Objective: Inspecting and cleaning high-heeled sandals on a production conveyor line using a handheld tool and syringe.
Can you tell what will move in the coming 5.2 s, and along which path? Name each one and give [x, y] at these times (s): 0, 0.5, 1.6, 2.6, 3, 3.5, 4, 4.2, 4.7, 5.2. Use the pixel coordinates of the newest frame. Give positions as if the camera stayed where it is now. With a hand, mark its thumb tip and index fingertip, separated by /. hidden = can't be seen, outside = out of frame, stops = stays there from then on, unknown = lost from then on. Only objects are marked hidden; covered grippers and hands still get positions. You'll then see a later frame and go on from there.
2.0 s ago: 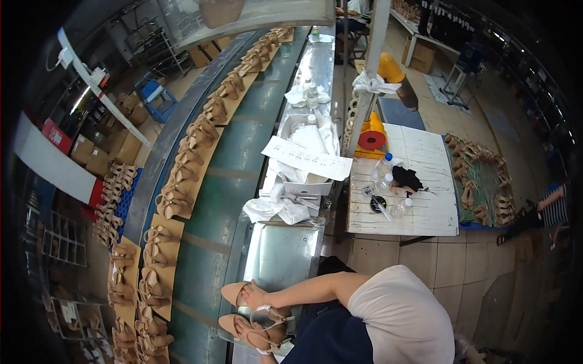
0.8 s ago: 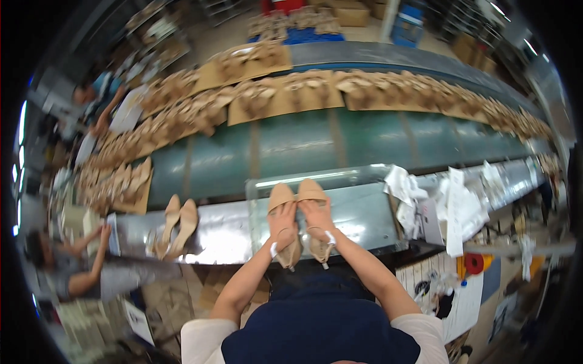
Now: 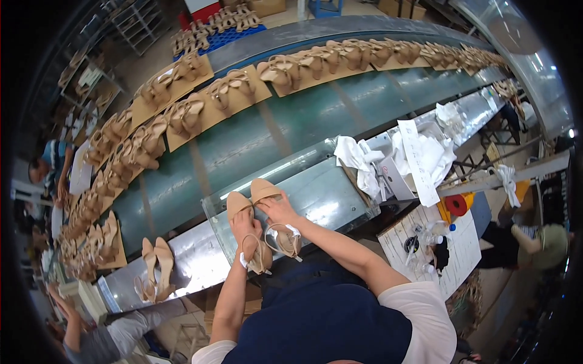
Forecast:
beige high-heeled sandal: [248, 232] [248, 234] [278, 269] [230, 268] [233, 263] [226, 261] [235, 245] [223, 246] [229, 242] [243, 224]
syringe with white sponge on its tip: hidden hidden [382, 176] [265, 157] [356, 71] [374, 72] [309, 140] [259, 216] [265, 221] [294, 218]
left hand: [255, 224]/[248, 209] [236, 210]/[224, 207] [289, 271]/[265, 251] [241, 261]/[185, 217] [247, 261]/[193, 216] [241, 257]/[196, 210] [252, 236]/[213, 173] [241, 232]/[209, 176] [235, 219]/[219, 180] [267, 229]/[231, 172]
right hand: [268, 220]/[258, 206] [352, 196]/[351, 189] [381, 183]/[387, 182] [291, 189]/[278, 158] [370, 95]/[348, 69] [382, 101]/[371, 108] [332, 172]/[315, 152] [280, 235]/[265, 216] [284, 243]/[271, 219] [327, 246]/[322, 219]

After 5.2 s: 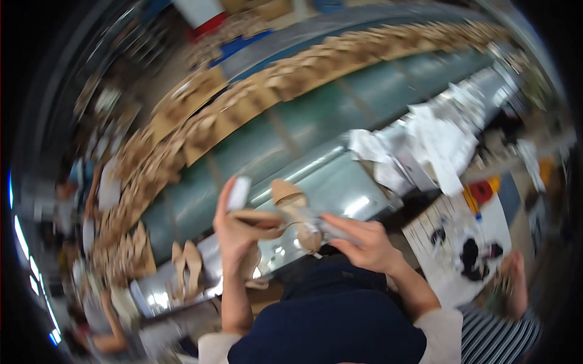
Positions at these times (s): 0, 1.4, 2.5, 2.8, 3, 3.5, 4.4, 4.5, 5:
beige high-heeled sandal: [254, 226] [250, 232] [250, 238] [224, 247] [238, 252] [267, 224] [257, 232] stops
syringe with white sponge on its tip: [301, 217] [292, 236] [289, 240] [304, 229] [286, 228] [301, 195] [296, 201] [297, 200] [309, 202]
left hand: [278, 229]/[239, 178] [278, 231]/[240, 185] [253, 229]/[226, 181] [234, 219]/[212, 187] [241, 213]/[229, 188] [276, 231]/[228, 182] [289, 232]/[227, 187] [288, 233]/[227, 187] [285, 227]/[226, 188]
right hand: [337, 242]/[328, 215] [328, 252]/[316, 236] [320, 258]/[310, 243] [328, 252]/[311, 232] [298, 244]/[284, 224] [309, 233]/[294, 210] [311, 234]/[294, 215] [312, 236]/[294, 215] [316, 234]/[302, 223]

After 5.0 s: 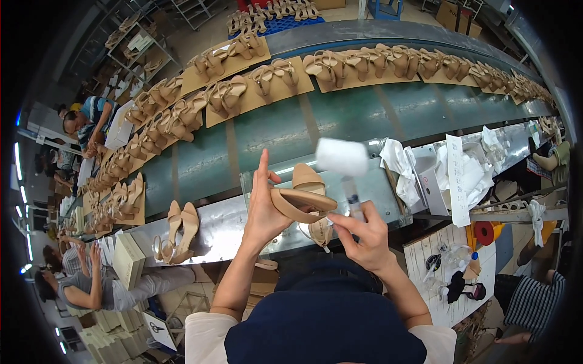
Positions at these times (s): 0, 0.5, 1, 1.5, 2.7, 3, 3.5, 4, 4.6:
beige high-heeled sandal: [299, 205] [306, 204] [283, 199] [263, 208] [415, 223] stops
syringe with white sponge on its tip: [351, 193] [345, 187] [430, 201] [545, 246] [425, 222] stops
stained white cloth: [537, 218] [537, 218] [537, 218] [535, 213] [529, 218] [523, 219] [520, 219] [518, 218] [520, 223]
left hand: [312, 211]/[264, 154] [309, 211]/[267, 159] [287, 195]/[248, 152] [269, 184]/[260, 173] [464, 188]/[472, 179] [519, 218]/[518, 208] [512, 214]/[512, 208] [510, 212]/[509, 210] [515, 207]/[522, 206]
right hand: [341, 226]/[336, 211] [336, 221]/[330, 212] [386, 212]/[391, 202] [529, 219]/[535, 225] [522, 227]/[524, 231] [506, 238]/[497, 245] [496, 235]/[488, 240] [522, 221]/[519, 224] [505, 249]/[495, 257]

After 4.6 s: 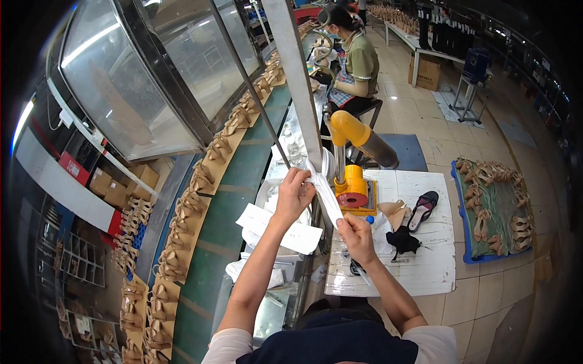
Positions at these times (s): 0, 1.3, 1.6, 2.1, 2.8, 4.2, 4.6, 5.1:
stained white cloth: [322, 187] [308, 227] [309, 236] [309, 242] [304, 240] [375, 240] [365, 210] [364, 210]
left hand: [308, 186]/[308, 176] [289, 205]/[310, 202] [307, 227]/[314, 218] [276, 222]/[286, 222] [267, 216]/[277, 212] [301, 94]/[301, 101] [317, 99]/[311, 103] [325, 106]/[315, 106]
right hand: [338, 222]/[345, 235] [346, 250]/[354, 242] [316, 246]/[325, 224] [354, 228]/[348, 231] [348, 217]/[344, 213] [373, 256]/[367, 249] [373, 249]/[367, 243] [370, 242]/[365, 236]

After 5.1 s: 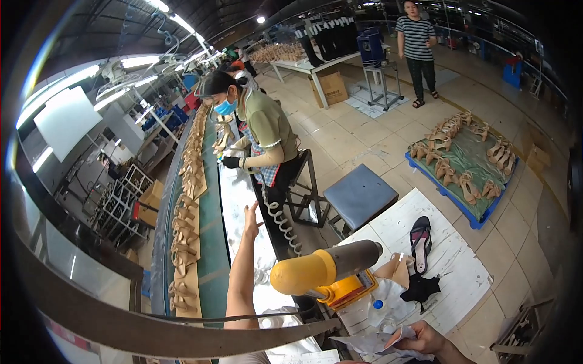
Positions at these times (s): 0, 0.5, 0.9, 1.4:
stained white cloth: [375, 343] [378, 341] [366, 342] [306, 309]
coiled air hose: [279, 218] [282, 235] [261, 286] [250, 354]
left hand: [256, 203]/[247, 206] [266, 204]/[272, 205] [243, 259]/[250, 262] [246, 311]/[254, 295]
right hand: [395, 347]/[387, 343] [396, 350]/[386, 350] [379, 343]/[372, 341] [302, 308]/[296, 308]

